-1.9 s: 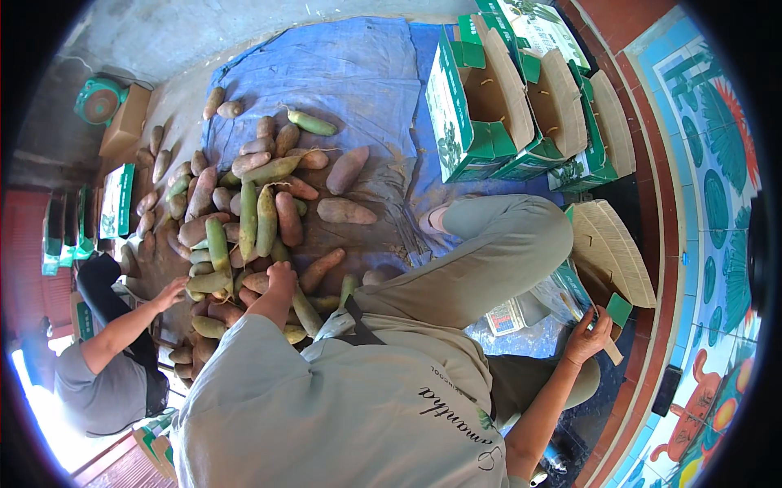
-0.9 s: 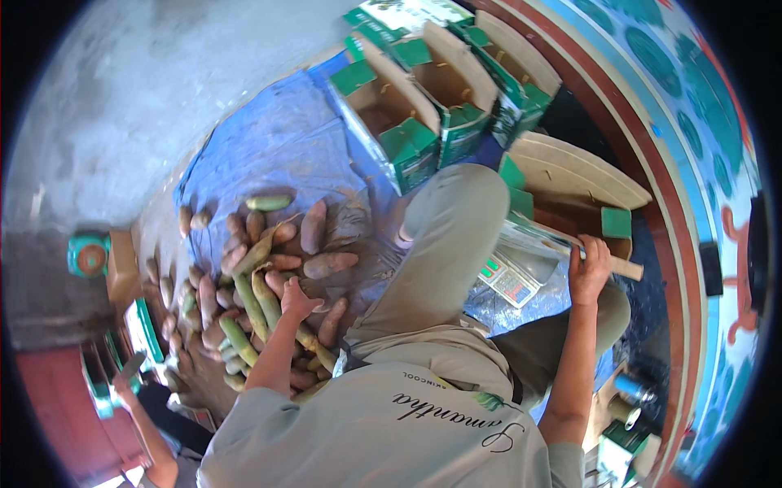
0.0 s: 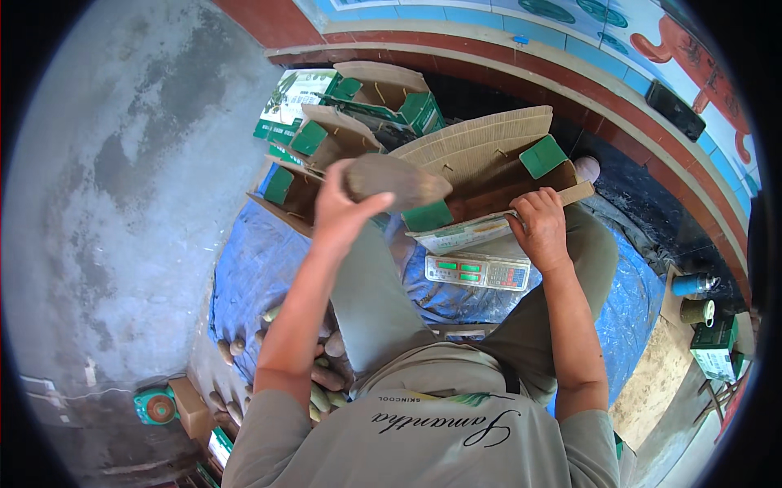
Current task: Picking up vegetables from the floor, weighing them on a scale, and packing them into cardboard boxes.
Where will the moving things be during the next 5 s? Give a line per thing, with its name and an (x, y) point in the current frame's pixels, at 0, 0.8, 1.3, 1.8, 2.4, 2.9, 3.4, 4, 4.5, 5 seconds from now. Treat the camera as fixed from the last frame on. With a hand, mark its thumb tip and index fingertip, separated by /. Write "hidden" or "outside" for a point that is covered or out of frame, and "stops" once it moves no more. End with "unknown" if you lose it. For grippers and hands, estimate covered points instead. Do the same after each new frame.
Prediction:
left hand: (391, 199)/(361, 164) (483, 212)/(474, 184) (438, 211)/(437, 208) (438, 205)/(438, 206) (444, 204)/(444, 204) (447, 203)/(446, 203) (451, 215)/(442, 205) (450, 209)/(440, 204) (445, 210)/(436, 205) (441, 211)/(434, 204)
right hand: (516, 219)/(520, 208) (515, 213)/(521, 207) (517, 204)/(525, 203) (520, 205)/(528, 203) (531, 205)/(534, 204) (530, 204)/(536, 204) (577, 221)/(587, 205) (544, 395)/(551, 381) (531, 403)/(539, 391) (525, 410)/(533, 399)

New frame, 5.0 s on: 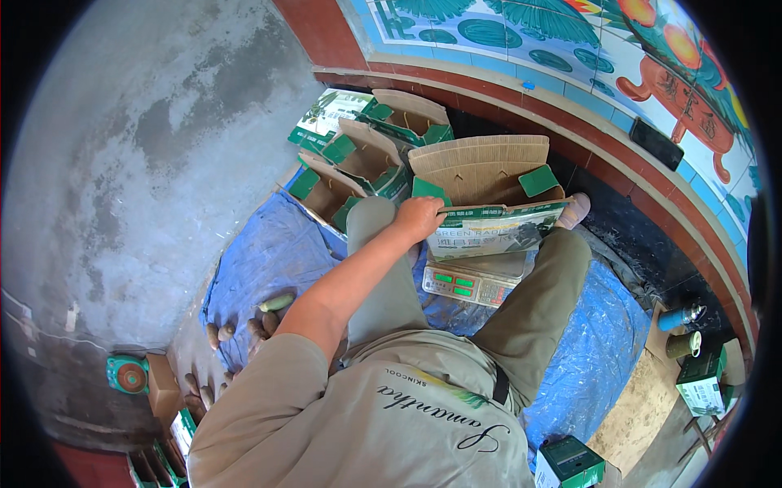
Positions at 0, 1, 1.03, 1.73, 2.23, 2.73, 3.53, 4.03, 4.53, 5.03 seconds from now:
long green radish: hidden hidden hidden (624, 198) (503, 207) hidden hidden hidden hidden hidden
left hand: (446, 216)/(441, 210) (447, 226)/(442, 218) (447, 227)/(442, 219) (447, 236)/(449, 231) (456, 234)/(455, 233) (456, 234)/(458, 231) (445, 224)/(451, 219) (445, 226)/(449, 218) stops
right hand: (504, 435)/(513, 425) (516, 429)/(526, 422) (518, 428)/(529, 421) (644, 224)/(659, 211) (521, 202)/(520, 183) (636, 289)/(639, 287) (546, 413)/(546, 420) (544, 420)/(546, 427) (535, 429)/(538, 435) (543, 426)/(548, 432)

